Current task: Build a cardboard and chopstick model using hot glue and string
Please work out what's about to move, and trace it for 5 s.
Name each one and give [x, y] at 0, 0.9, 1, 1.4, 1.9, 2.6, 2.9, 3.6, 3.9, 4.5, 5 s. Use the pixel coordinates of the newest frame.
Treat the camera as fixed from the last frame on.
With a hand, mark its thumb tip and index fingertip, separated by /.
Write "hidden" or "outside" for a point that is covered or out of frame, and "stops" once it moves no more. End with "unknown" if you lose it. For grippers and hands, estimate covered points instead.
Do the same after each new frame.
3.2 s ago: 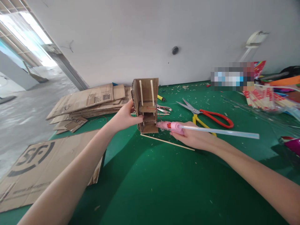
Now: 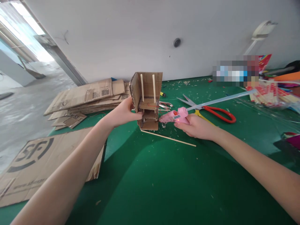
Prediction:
cardboard and chopstick model: [148, 102] [145, 100] [141, 99] [137, 96] [144, 101] [144, 102] [144, 101] [142, 101] [144, 101] [140, 102] [141, 101]
pink hot glue gun: [179, 116] [183, 116] [187, 116] [187, 90] [179, 90] stops
left hand: [146, 116]/[147, 105] [143, 112]/[143, 100] [139, 109]/[139, 98] [136, 107]/[136, 96] [142, 113]/[142, 100] [141, 112]/[141, 101] [146, 110]/[142, 98] [143, 113]/[142, 97] [144, 114]/[143, 99] stops
right hand: [175, 125]/[188, 130] [178, 125]/[187, 130] [181, 123]/[187, 127] [182, 95]/[182, 101] [177, 95]/[183, 99] [156, 100]/[153, 98] [148, 91]/[146, 94] [147, 89]/[148, 96] [147, 69]/[144, 80] [140, 63]/[142, 85] [143, 64]/[145, 83]

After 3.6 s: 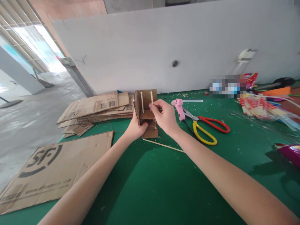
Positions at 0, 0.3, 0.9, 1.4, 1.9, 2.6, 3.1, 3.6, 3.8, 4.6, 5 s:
cardboard and chopstick model: [146, 113] [147, 114] [143, 114] [144, 114] [144, 114] [145, 114] [119, 100] [141, 113] [141, 113] stops
thin red string: hidden hidden hidden hidden hidden hidden hidden hidden [145, 134] [145, 145] [144, 146]
left hand: [146, 123]/[145, 109] [146, 124]/[146, 111] [145, 125]/[147, 112] [146, 124]/[147, 111] [145, 124]/[146, 111] [146, 124]/[146, 112] [125, 105]/[128, 102] [135, 107]/[141, 112] [128, 112]/[124, 108] [139, 134]/[142, 133] [138, 135]/[139, 137]
right hand: [150, 105]/[151, 109] [150, 91]/[148, 98] [145, 88]/[146, 102] [148, 87]/[148, 100] [150, 87]/[150, 101] [152, 86]/[151, 100] [143, 109]/[147, 92] [151, 110]/[151, 110] [149, 113]/[150, 114] [143, 132]/[146, 132] [143, 133]/[145, 133]

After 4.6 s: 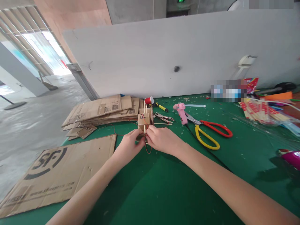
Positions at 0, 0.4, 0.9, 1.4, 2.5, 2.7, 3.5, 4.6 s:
left hand: [143, 138]/[146, 138] [142, 139]/[143, 141] [142, 140]/[142, 143] [142, 140]/[141, 143] [142, 140]/[139, 144] [141, 140]/[139, 144] [143, 138]/[138, 141] [146, 138]/[145, 137]

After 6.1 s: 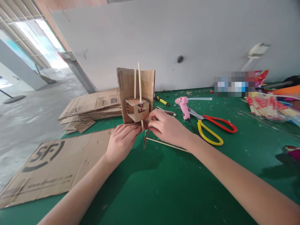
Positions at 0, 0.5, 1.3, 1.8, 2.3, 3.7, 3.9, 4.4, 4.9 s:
cardboard and chopstick model: [137, 103] [133, 113] [137, 112] [138, 112] [140, 112] [143, 115] [144, 115] [144, 114] [135, 113]
thin red string: [145, 141] [150, 140] [150, 141] [151, 141] [151, 141] [151, 143] stops
left hand: [138, 132]/[142, 130] [138, 131]/[144, 127] [142, 135]/[148, 131] [141, 134]/[142, 133] [142, 134]/[144, 131] [145, 138]/[142, 140] [148, 140]/[146, 139] [145, 139]/[143, 140] [139, 136]/[135, 141]
right hand: [150, 128]/[151, 129] [160, 123]/[164, 126] [152, 126]/[144, 120] [152, 127]/[144, 120] [153, 128]/[146, 121] [154, 134]/[150, 126] [155, 134]/[151, 125] [155, 133]/[151, 126] [144, 137]/[143, 137]

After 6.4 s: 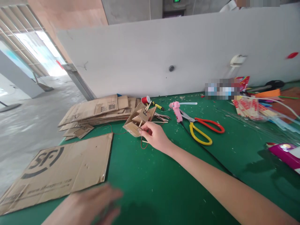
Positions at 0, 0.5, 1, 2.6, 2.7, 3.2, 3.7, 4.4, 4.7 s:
cardboard and chopstick model: [140, 118] [144, 118] [141, 118] [134, 127] [134, 127] [136, 127] stops
pink hot glue gun: [176, 109] [176, 109] [176, 109] [176, 109] [176, 109] [176, 109] [176, 109] [176, 108] [188, 85]
thin red string: [143, 145] [144, 146] [146, 142] [151, 132] stops
right hand: [141, 132]/[142, 133] [142, 130]/[143, 132] [143, 130]/[143, 130] [150, 106]/[151, 105] [152, 101]/[151, 102] [123, 86]/[123, 88] unknown

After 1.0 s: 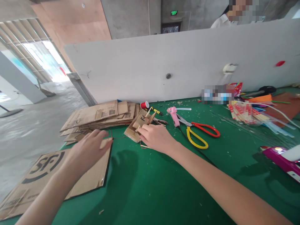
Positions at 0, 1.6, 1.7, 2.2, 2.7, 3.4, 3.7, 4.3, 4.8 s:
cardboard and chopstick model: [140, 123] [132, 132] [132, 131] [135, 132] stops
pink hot glue gun: [173, 114] [173, 114] [173, 114] [173, 114] [173, 114] [172, 113] [183, 92] [168, 100] [170, 101]
thin red string: [143, 146] [149, 137] stops
left hand: [112, 140]/[109, 139] [122, 143]/[122, 146] [123, 143]/[123, 146] [126, 144]/[129, 143] [125, 144]/[131, 135] [108, 110]/[108, 112] [108, 111]/[107, 113] [108, 116]/[107, 117] [102, 118]/[104, 118]
right hand: [140, 135]/[140, 134] [148, 111]/[149, 110] [150, 107]/[149, 108] [122, 93]/[122, 95] unknown

